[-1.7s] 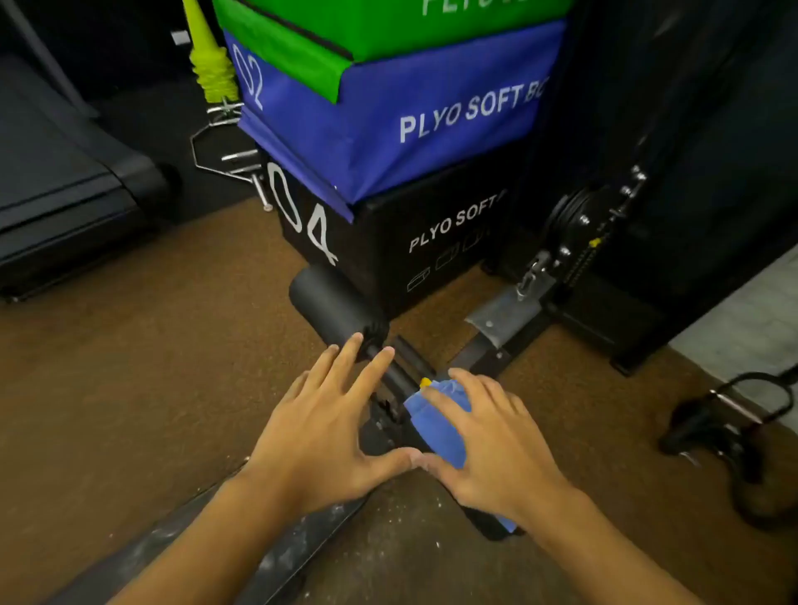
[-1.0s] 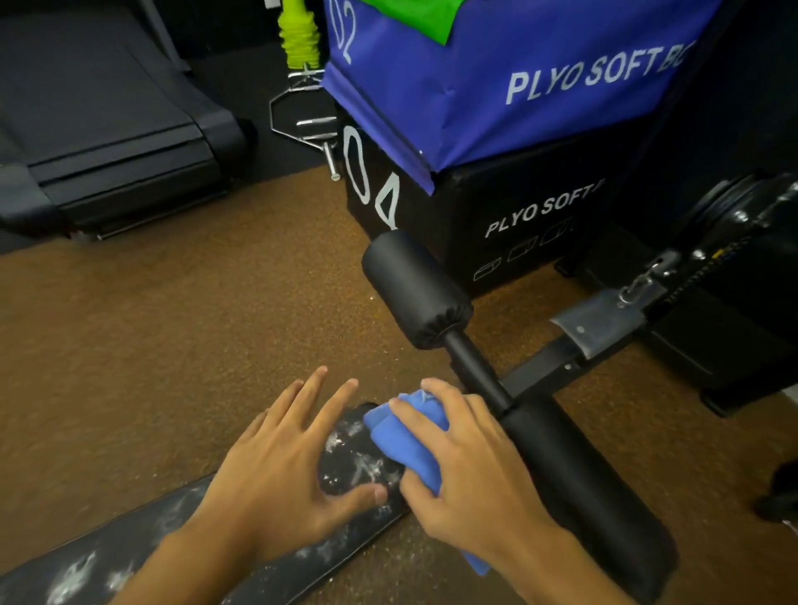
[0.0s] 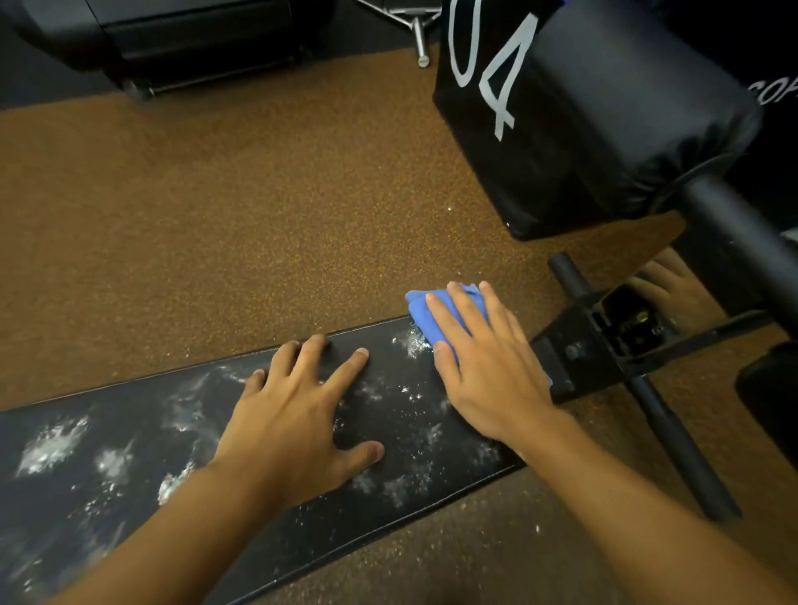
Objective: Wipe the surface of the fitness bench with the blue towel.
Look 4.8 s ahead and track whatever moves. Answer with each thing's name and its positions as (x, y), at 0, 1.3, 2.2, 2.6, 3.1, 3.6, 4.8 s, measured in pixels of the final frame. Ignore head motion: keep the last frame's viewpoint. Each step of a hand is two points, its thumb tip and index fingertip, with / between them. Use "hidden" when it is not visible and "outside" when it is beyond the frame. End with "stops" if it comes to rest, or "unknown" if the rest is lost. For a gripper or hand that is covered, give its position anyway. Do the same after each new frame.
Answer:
blue towel: (446, 317) (447, 311) (453, 324) (455, 331) (448, 312) (463, 313) (449, 359)
left hand: (387, 448)/(364, 338) (386, 446)/(362, 340) (384, 445)/(361, 340) (384, 444)/(361, 339) (330, 476)/(306, 362) stops
right hand: (442, 340)/(439, 296) (437, 347)/(437, 301) (458, 376)/(450, 328) (465, 382)/(458, 335) (450, 349)/(451, 301) (451, 345)/(457, 301) (443, 417)/(450, 364)

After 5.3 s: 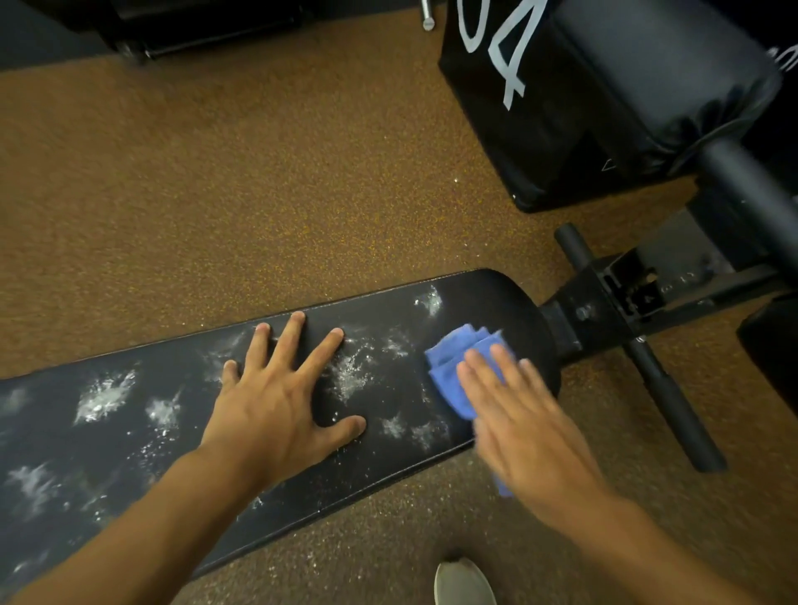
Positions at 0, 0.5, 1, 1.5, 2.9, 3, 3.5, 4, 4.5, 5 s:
blue towel: (463, 368) (460, 290) (448, 273) (383, 292) (399, 334) (422, 287) (402, 288) (379, 301) (369, 310) (347, 339)
left hand: (367, 421)/(338, 322) (367, 420)/(336, 322) (316, 449)/(281, 340) (305, 456)/(271, 351) (303, 453)/(268, 350) stops
right hand: (481, 417)/(469, 367) (464, 322)/(468, 278) (439, 304)/(445, 262) (385, 335)/(384, 291) (414, 383)/(406, 335) (425, 325)/(431, 282) (387, 322)/(399, 280) (368, 341)/(378, 294) (365, 363)/(371, 314) (358, 387)/(355, 339)

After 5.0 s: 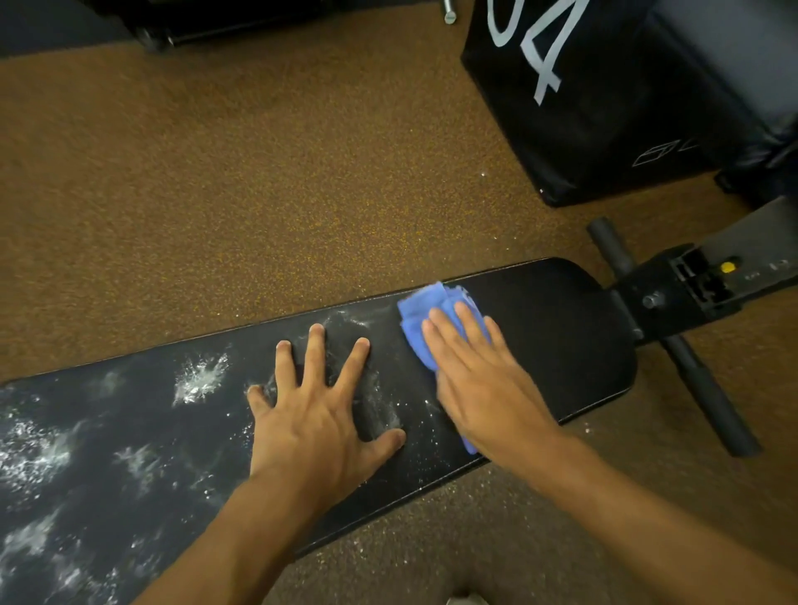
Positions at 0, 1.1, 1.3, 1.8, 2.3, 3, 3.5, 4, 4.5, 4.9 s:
blue towel: (433, 324) (427, 277) (428, 325) (430, 342) (417, 350) (377, 303) (354, 358) (365, 342) (365, 318) (354, 321)
left hand: (408, 429)/(362, 332) (406, 430)/(363, 335) (404, 429)/(359, 332) (281, 459)/(222, 352) (241, 489)/(190, 382) (241, 490)/(194, 384) (243, 488)/(192, 383) stops
right hand: (448, 370)/(438, 325) (417, 302)/(420, 260) (448, 370)/(430, 324) (450, 391)/(433, 342) (439, 397)/(420, 350) (378, 342)/(374, 296) (375, 411)/(360, 362) (389, 386)/(371, 340) (384, 357)/(371, 315) (377, 364)/(361, 321)

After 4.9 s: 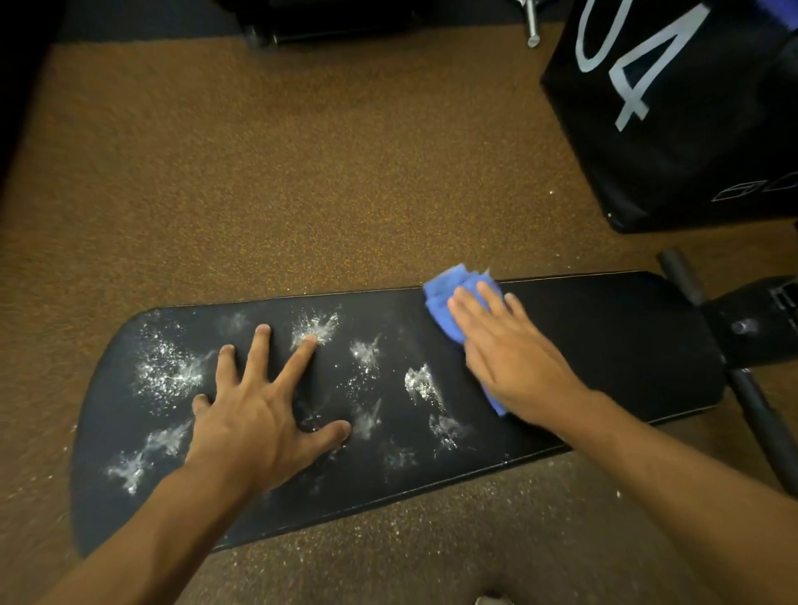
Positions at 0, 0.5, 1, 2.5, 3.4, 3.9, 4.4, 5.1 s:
blue towel: (454, 301) (438, 298) (446, 335) (427, 350) (400, 339) (394, 298) (367, 286) (393, 304)
left hand: (352, 426)/(311, 332) (352, 428)/(312, 333) (353, 426)/(311, 332) (352, 423)/(309, 332) (305, 434)/(272, 331) (213, 472)/(183, 357) (215, 473)/(183, 358) (219, 469)/(184, 355)
right hand: (472, 343)/(458, 303) (453, 339)/(443, 298) (438, 384)/(439, 335) (442, 399)/(433, 349) (394, 380)/(401, 330) (388, 332)/(396, 287) (361, 313)/(364, 269) (400, 348)/(397, 304)

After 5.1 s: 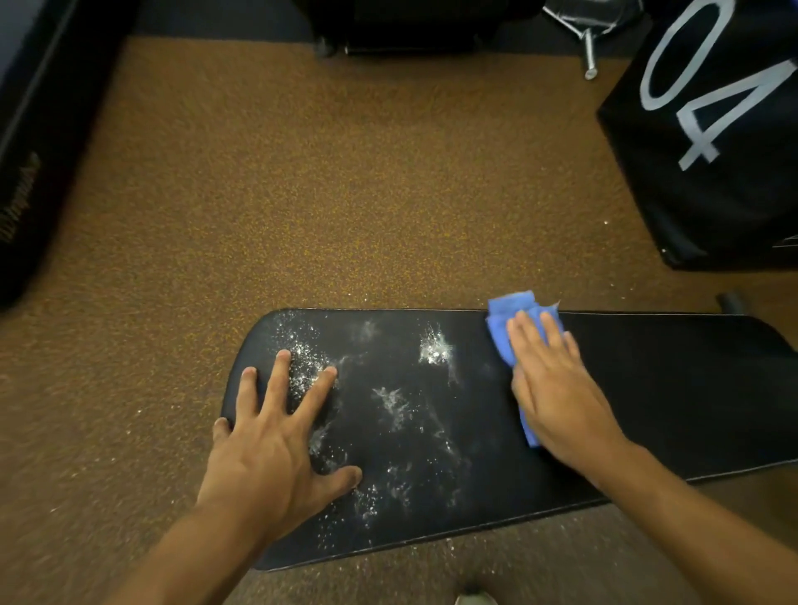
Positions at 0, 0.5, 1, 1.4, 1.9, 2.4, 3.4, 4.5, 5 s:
blue towel: (517, 327) (489, 300) (427, 304) (435, 306) (416, 342) (459, 382) (448, 363) (418, 361) (420, 311)
right hand: (525, 370)/(519, 326) (479, 323)/(487, 283) (422, 334)/(425, 292) (426, 338)/(432, 293) (425, 397)/(417, 347) (478, 435)/(463, 383) (427, 406)/(442, 356) (427, 411)/(421, 363) (414, 347)/(415, 301)

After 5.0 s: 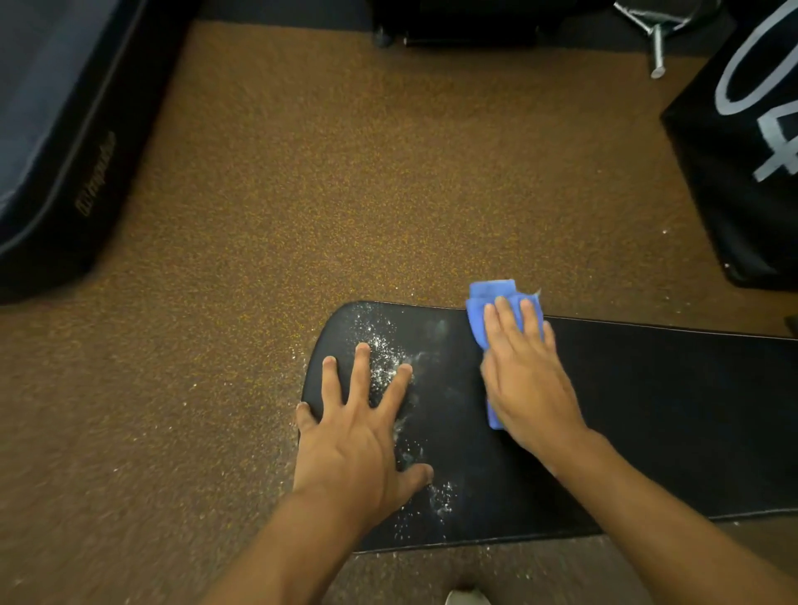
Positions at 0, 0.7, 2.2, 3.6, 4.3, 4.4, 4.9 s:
blue towel: (497, 314) (459, 315) (411, 306) (361, 326) (402, 301) (369, 300) (354, 327)
left hand: (437, 467)/(408, 359) (365, 382)/(310, 330) (333, 386)/(320, 354) (334, 383)/(321, 356) (318, 362)/(322, 357) (310, 365)/(326, 360) (310, 380)/(320, 358)
right hand: (491, 350)/(492, 303) (463, 352)/(457, 306) (411, 349)/(409, 305) (370, 381)/(361, 334) (403, 335)/(401, 291) (367, 342)/(366, 294) (358, 387)/(351, 337)

